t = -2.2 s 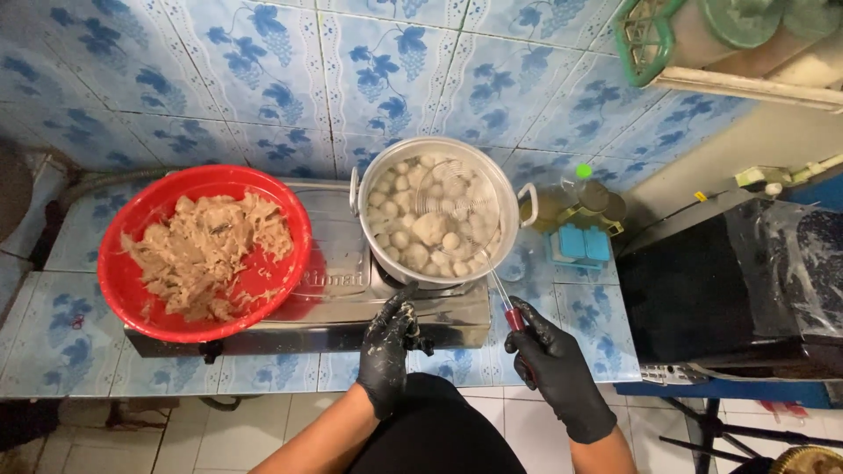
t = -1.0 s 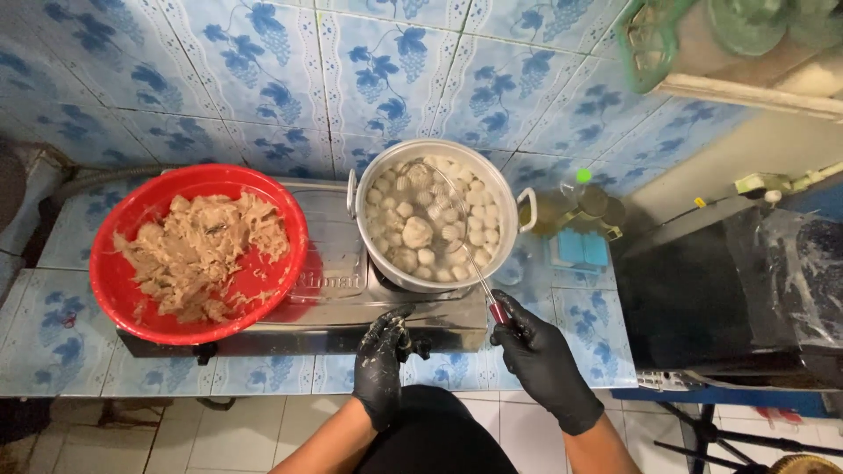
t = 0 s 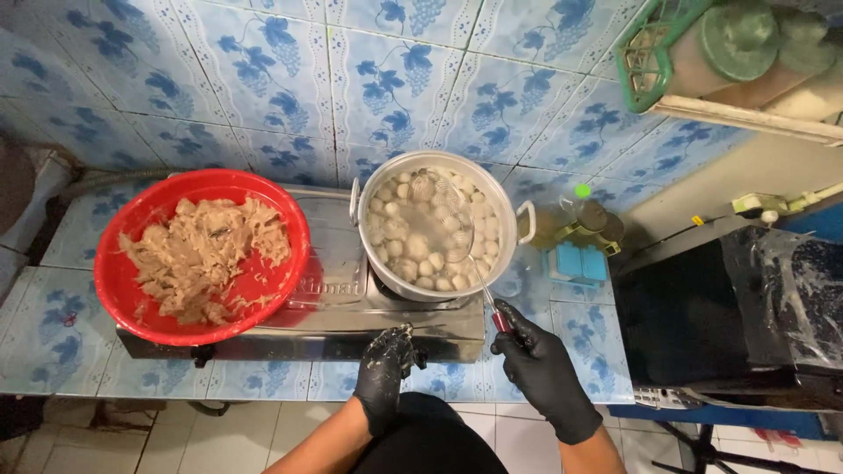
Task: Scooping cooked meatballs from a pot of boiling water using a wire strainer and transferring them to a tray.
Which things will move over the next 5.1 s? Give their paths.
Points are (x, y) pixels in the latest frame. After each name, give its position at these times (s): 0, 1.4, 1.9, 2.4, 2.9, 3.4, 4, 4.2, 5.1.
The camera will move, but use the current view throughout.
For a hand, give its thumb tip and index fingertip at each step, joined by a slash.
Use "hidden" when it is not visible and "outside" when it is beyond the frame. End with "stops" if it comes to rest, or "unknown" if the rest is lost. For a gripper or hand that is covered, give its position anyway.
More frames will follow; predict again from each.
wire strainer with red handle: (445, 221) (442, 208) (439, 237) (428, 237) (428, 244) (425, 236) (420, 236) (416, 240) (439, 238)
right hand: (499, 338)/(496, 301) (515, 332)/(513, 293) (518, 373)/(513, 330) (504, 348)/(495, 315) (519, 349)/(512, 314) (512, 359)/(509, 320) (496, 345)/(488, 306) (501, 345)/(492, 309) (523, 340)/(510, 318)

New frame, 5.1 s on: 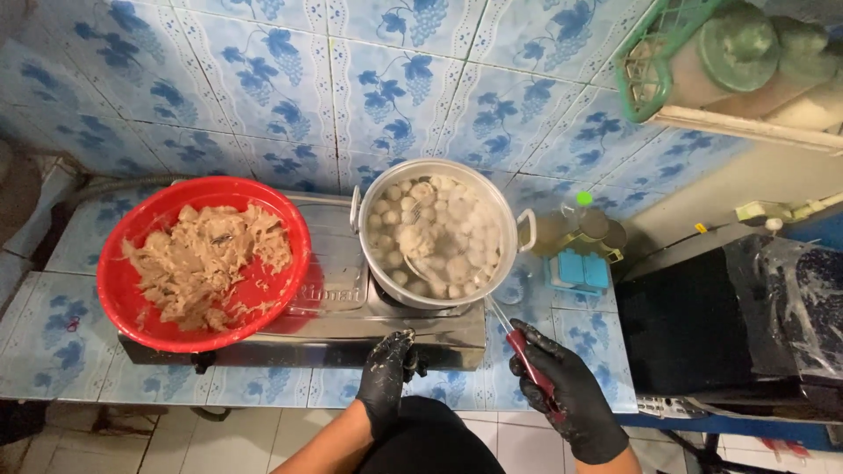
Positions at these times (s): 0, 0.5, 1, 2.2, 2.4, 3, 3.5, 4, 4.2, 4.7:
wire strainer with red handle: (441, 245) (452, 240) (451, 239) (484, 212) (481, 220) (470, 229) (495, 245) (703, 379) outside outside
large lumpy cooked meatball: (416, 240) (442, 238) (436, 239) (466, 202) (460, 215) (459, 228) (479, 247) (686, 374) outside outside
left hand: (410, 334)/(408, 359) (410, 334)/(408, 360) (413, 337)/(410, 363) (421, 340)/(418, 363) (421, 339)/(419, 365) (422, 352)/(418, 374) (443, 367)/(437, 382) (555, 418)/(544, 434) (627, 469)/outside outside
right hand: (525, 348)/(511, 326) (520, 357)/(508, 333) (516, 365)/(503, 338) (534, 349)/(523, 318) (530, 351)/(519, 320) (524, 378)/(514, 341) (542, 407)/(531, 370) outside outside outside

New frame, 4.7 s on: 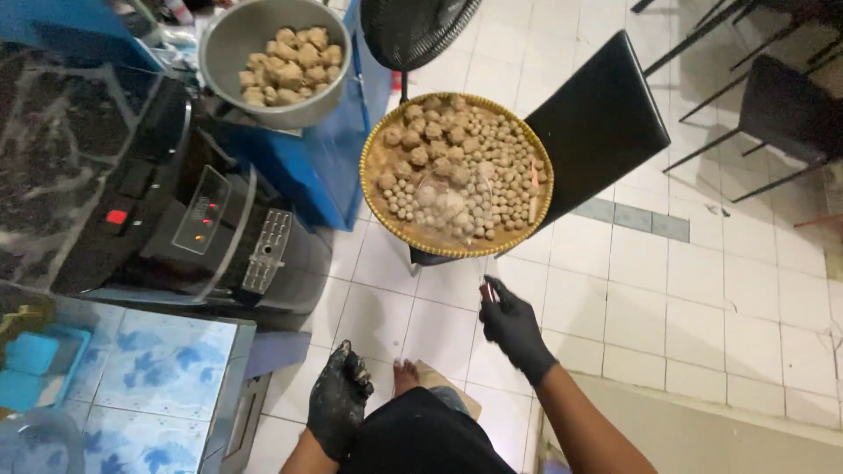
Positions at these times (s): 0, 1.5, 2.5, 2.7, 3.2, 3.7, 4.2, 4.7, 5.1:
wire strainer with red handle: (456, 204) (467, 172) (416, 116) (244, 173) outside outside outside outside outside
large lumpy cooked meatball: (450, 205) (450, 184) hidden hidden hidden hidden hidden hidden hidden
left hand: (347, 345)/(346, 363) (330, 348)/(333, 366) (287, 377)/(291, 397) (258, 400)/(262, 414) outside outside outside outside outside
right hand: (484, 303)/(483, 279) (479, 260)/(482, 235) (429, 266)/(428, 257) (346, 312)/(333, 308) outside outside outside outside outside

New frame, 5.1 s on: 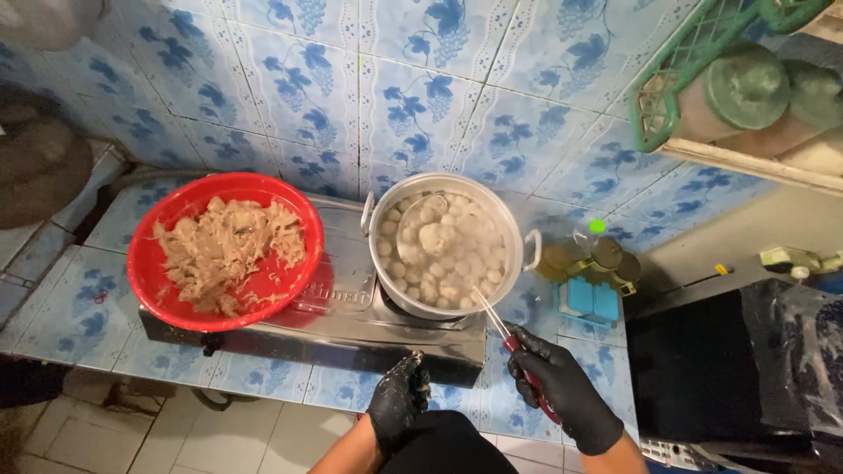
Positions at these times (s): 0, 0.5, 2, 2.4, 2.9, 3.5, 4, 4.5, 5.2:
wire strainer with red handle: (441, 237) (446, 233) (474, 232) (470, 238) (510, 260) (705, 412) outside outside outside
large lumpy cooked meatball: (436, 237) (443, 246) (475, 232) (471, 243) (503, 273) (703, 426) outside outside outside
left hand: (420, 354)/(414, 368) (421, 355)/(417, 370) (424, 360)/(418, 369) (425, 360)/(419, 375) (457, 369)/(445, 383) (578, 456)/(566, 468) outside outside outside
right hand: (516, 350)/(506, 323) (510, 361)/(501, 327) (526, 354)/(524, 319) (523, 365)/(522, 328) (549, 408)/(548, 365) outside outside outside outside

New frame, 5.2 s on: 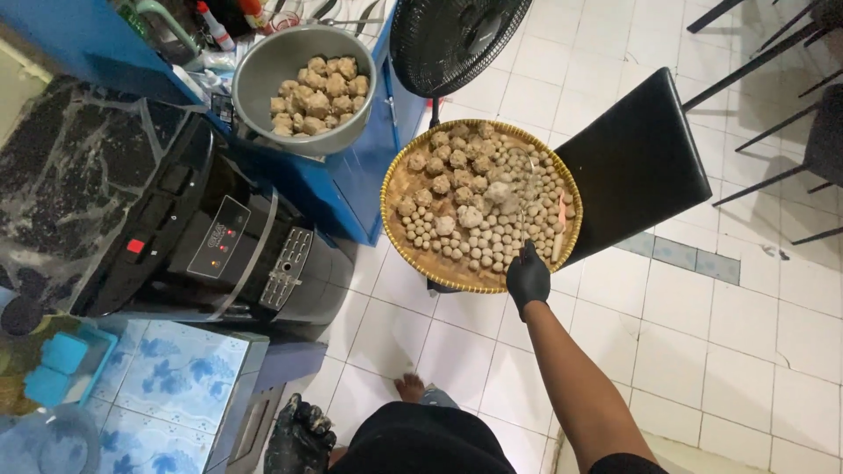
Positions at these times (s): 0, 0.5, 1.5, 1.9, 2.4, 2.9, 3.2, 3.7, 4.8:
wire strainer with red handle: (519, 182) (524, 178) (450, 130) (139, 187) outside outside outside outside outside
left hand: (299, 392)/(303, 417) (298, 390)/(301, 414) (290, 407)/(292, 426) (242, 449)/(248, 467) outside outside outside outside outside
right hand: (518, 257)/(526, 241) (518, 257)/(528, 239) (459, 254)/(449, 255) (290, 346)/(279, 345) outside outside outside outside outside

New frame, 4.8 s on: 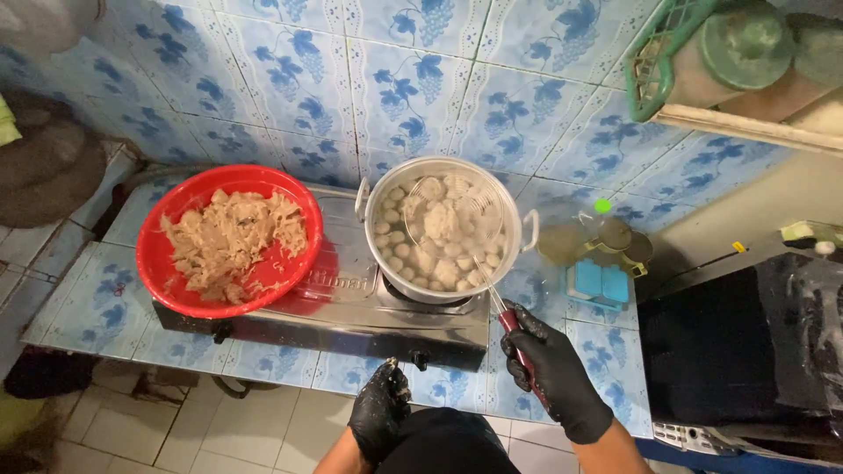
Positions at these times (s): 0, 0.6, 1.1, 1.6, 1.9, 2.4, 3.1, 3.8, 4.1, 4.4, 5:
wire strainer with red handle: (450, 220) (444, 221) (462, 219) (464, 230) (478, 225) (481, 225) (503, 243) outside outside outside outside
large lumpy cooked meatball: (440, 220) (436, 220) (472, 208) (471, 217) (479, 220) (477, 223) (498, 245) (836, 430) outside outside outside
left hand: (396, 361)/(389, 382) (393, 367)/(388, 387) (392, 365)/(386, 385) (390, 363)/(387, 384) (385, 357)/(386, 383) (392, 355)/(390, 372) (417, 361)/(422, 365) (582, 443)/(575, 450) outside outside outside
right hand: (512, 334)/(504, 302) (497, 342)/(492, 309) (519, 331)/(511, 303) (519, 344)/(513, 311) (529, 344)/(519, 313) (531, 346)/(522, 316) (554, 384)/(543, 347) outside outside outside outside

